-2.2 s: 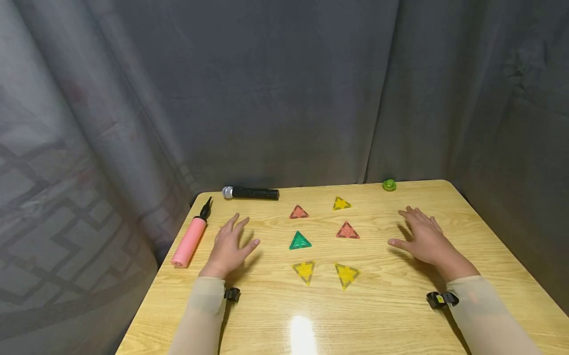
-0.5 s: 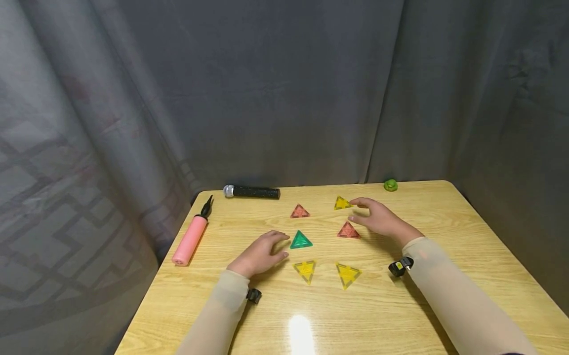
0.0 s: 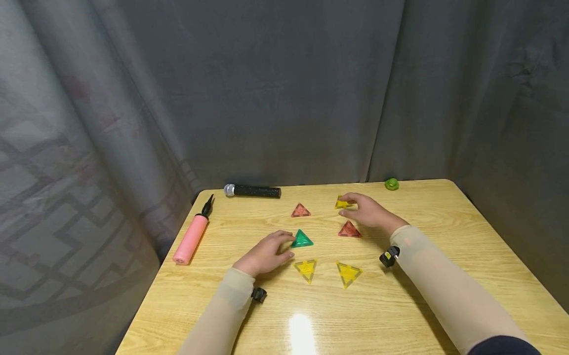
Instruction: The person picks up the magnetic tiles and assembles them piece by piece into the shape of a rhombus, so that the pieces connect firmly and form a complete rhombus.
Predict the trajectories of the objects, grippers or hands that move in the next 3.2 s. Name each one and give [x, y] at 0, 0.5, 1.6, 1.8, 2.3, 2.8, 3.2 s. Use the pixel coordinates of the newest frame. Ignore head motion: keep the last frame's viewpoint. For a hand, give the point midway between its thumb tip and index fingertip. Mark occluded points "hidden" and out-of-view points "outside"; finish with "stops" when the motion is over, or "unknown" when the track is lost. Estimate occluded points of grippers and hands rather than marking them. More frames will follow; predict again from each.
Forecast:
green triangular magnetic tile: [301, 240] [302, 240] [286, 233] stops
left hand: [298, 248] [295, 249] [285, 246] stops
right hand: [344, 207] [333, 205] [318, 206] [316, 207] [312, 206] [307, 211] [306, 213]

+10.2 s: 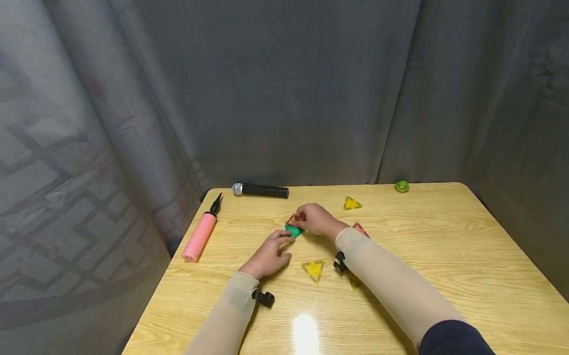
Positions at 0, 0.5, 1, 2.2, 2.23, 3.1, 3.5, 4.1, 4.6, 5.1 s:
green triangular magnetic tile: [294, 231] [293, 231] [297, 231] [313, 227] [313, 227] [319, 227] stops
red triangular magnetic tile: [294, 221] [294, 221] [298, 220] [315, 216] [315, 216] [321, 215] stops
yellow triangular magnetic tile: [314, 270] [314, 270] [314, 270] [315, 270] [315, 270] [313, 268] [312, 267] [311, 263] [307, 255] [304, 249]
right hand: [300, 225] [303, 230] [308, 229] [325, 225] [325, 225] [332, 225] stops

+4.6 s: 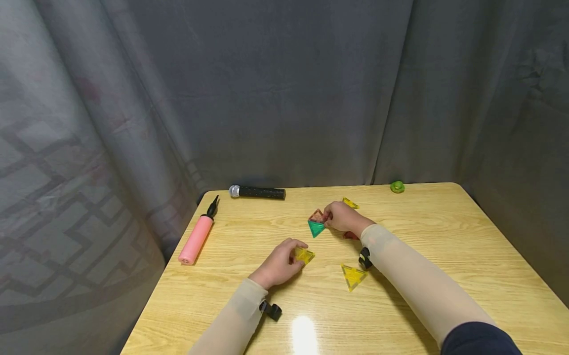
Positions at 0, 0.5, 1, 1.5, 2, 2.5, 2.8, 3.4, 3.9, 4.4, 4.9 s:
green triangular magnetic tile: [316, 228] [315, 228] [312, 229] [309, 232] [305, 233] [301, 234] [298, 235] [293, 239] stops
red triangular magnetic tile: [317, 216] [317, 217] [313, 218] [310, 220] [307, 222] [303, 223] [300, 225] [295, 227] stops
yellow triangular magnetic tile: [304, 256] [301, 250] [293, 241] [287, 237] [283, 235] [280, 235] [279, 235] [279, 235] [279, 235] [282, 235] [284, 235]
left hand: [310, 258] [301, 247] [293, 240] [286, 235] [283, 234] [281, 233] [280, 233] [280, 233] [282, 234] [284, 235] [287, 238]
right hand: [328, 225] [327, 226] [324, 228] [321, 229] [318, 230] [314, 232] [310, 233] [305, 237] stops

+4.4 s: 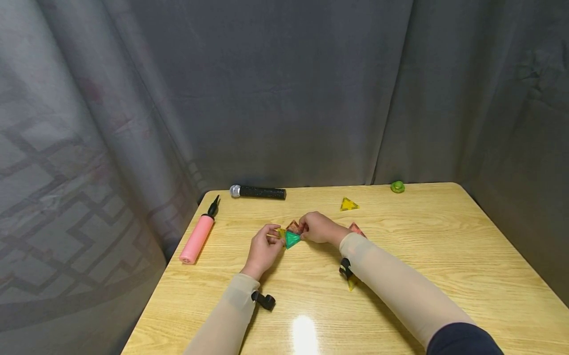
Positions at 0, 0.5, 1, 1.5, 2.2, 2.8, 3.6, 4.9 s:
right hand: [303, 238] [303, 238] [303, 239] [303, 239] [303, 239] [303, 239] [320, 233] [352, 228]

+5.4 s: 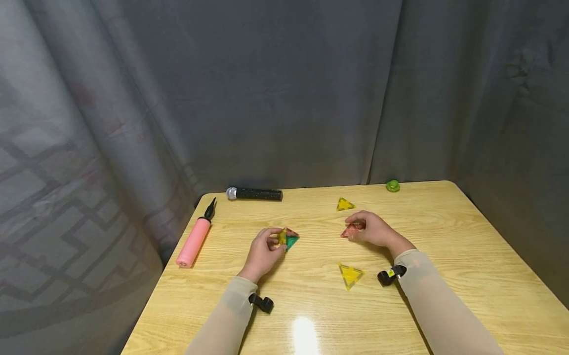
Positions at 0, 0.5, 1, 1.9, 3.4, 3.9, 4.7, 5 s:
red triangular magnetic tile: [350, 232] [355, 229] [357, 228] [359, 224] [360, 216] stops
yellow triangular magnetic tile: [350, 275] [350, 275] [350, 275] [350, 275] [350, 275] [352, 274] [338, 258] [335, 256]
left hand: [287, 241] [287, 241] [287, 240] [286, 236] [351, 292] [356, 301] [342, 283] [338, 278]
right hand: [352, 230] [358, 228] [360, 228] [363, 222] [369, 217] stops

